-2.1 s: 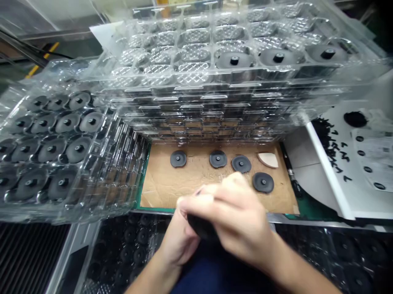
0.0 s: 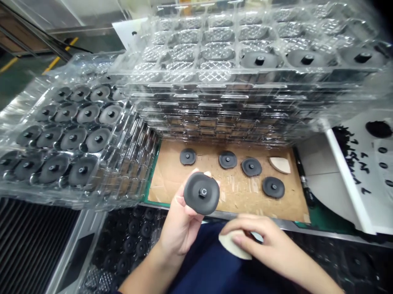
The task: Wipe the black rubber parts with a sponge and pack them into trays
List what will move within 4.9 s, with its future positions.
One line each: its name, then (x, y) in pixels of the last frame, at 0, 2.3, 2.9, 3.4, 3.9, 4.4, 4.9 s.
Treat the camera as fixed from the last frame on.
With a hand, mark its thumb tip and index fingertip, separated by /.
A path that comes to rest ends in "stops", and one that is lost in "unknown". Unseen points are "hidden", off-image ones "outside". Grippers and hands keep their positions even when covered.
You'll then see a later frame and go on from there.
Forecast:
black oval rubber part: (202, 194) (219, 215) (223, 213) (219, 216) (211, 209) (203, 203) (206, 199)
cream wedge sponge: (235, 244) (230, 194) (237, 181) (222, 194) (196, 200) (234, 191) (206, 212)
left hand: (208, 203)/(197, 171) (209, 221)/(225, 189) (214, 221)/(228, 194) (215, 229)/(225, 195) unknown
right hand: (232, 237)/(224, 241) (234, 190)/(226, 185) (241, 190)/(229, 184) (227, 205)/(205, 207) (224, 206)/(202, 206) (231, 197)/(223, 188) (225, 217)/(207, 208)

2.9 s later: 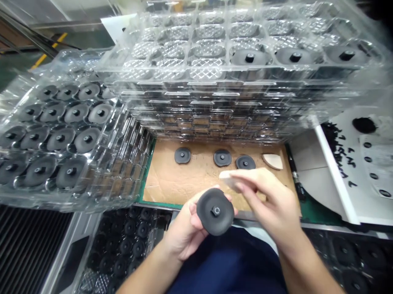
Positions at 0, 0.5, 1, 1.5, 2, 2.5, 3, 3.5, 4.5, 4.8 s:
black oval rubber part: (215, 212) (211, 214) (203, 208) (195, 202) (198, 199) (200, 193) (198, 185) (197, 190) (207, 208) (203, 213)
cream wedge sponge: (229, 180) (213, 192) (186, 200) (225, 189) (197, 211) (210, 206) (238, 217) (227, 215) (229, 193) (229, 186)
right hand: (233, 188)/(222, 183) (217, 203)/(196, 206) (214, 204)/(193, 205) (224, 196)/(216, 187) (216, 215)/(198, 207) (219, 214)/(200, 210) (235, 211)/(224, 212) (228, 208)/(220, 211) (232, 202)/(208, 200) (232, 184)/(220, 178)

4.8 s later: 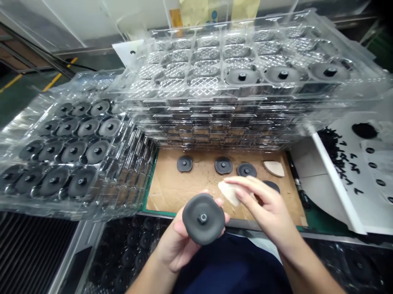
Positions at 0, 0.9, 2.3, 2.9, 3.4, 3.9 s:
black oval rubber part: (203, 219) (214, 235) (209, 228) (196, 206) (212, 206) (227, 221)
cream wedge sponge: (229, 193) hidden hidden (216, 195) (212, 191) (208, 188)
left hand: (186, 224)/(209, 193) (205, 228)/(222, 203) (201, 218)/(216, 198) (191, 215)/(184, 176) (218, 226)/(189, 176) (237, 238)/(212, 177)
right hand: (232, 191)/(220, 185) (221, 216)/(197, 220) (210, 211)/(191, 221) (223, 196)/(215, 192) (227, 216)/(218, 200) (237, 227)/(227, 212)

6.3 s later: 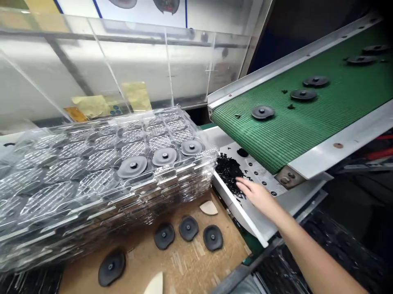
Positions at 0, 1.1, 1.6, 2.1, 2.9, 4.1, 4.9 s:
cream wedge sponge: (155, 285) (155, 285) (155, 285) (155, 285) (155, 285) outside outside
black oval rubber part: (263, 112) (263, 112) (258, 113) (253, 114) outside (139, 260) (139, 260)

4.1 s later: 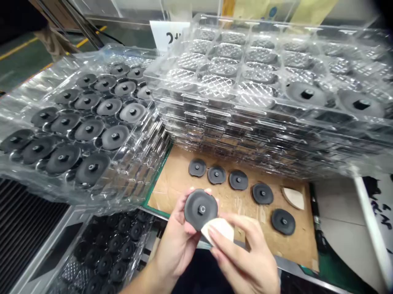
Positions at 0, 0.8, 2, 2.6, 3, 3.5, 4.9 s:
black oval rubber part: (201, 210) (217, 213) (217, 232) (218, 231) (216, 226) (215, 222) (225, 236)
cream wedge sponge: (218, 232) (235, 199) (236, 236) (227, 258) (224, 240) (229, 235) (226, 256)
left hand: (199, 220)/(195, 191) (206, 225)/(206, 190) (224, 264)/(203, 209) (224, 261)/(205, 207) (221, 249)/(208, 206) (220, 238)/(204, 200) (236, 245)/(228, 213)
right hand: (220, 230)/(208, 217) (238, 217)/(228, 207) (236, 252)/(228, 235) (234, 257)/(223, 243) (229, 242)/(215, 229) (235, 246)/(225, 232) (238, 252)/(223, 251)

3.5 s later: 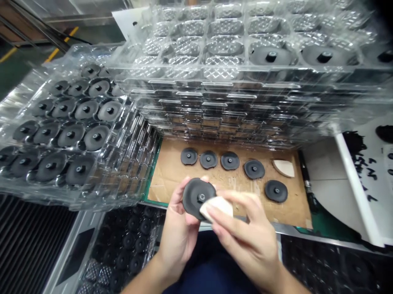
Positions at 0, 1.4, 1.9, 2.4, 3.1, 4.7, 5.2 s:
black oval rubber part: (200, 198) (211, 209) (219, 219) (210, 205) (202, 191) (212, 204) (218, 222)
cream wedge sponge: (217, 209) (213, 224) (215, 193) (212, 186) (223, 190) hidden (212, 190)
left hand: (202, 210)/(189, 181) (219, 214)/(215, 190) (216, 225)/(220, 206) unknown
right hand: (222, 216)/(209, 205) (221, 219)/(206, 220) (223, 203)/(206, 205) (219, 192)/(205, 189) (225, 189)/(220, 185) (222, 197)/(215, 198) (221, 213)/(201, 206)

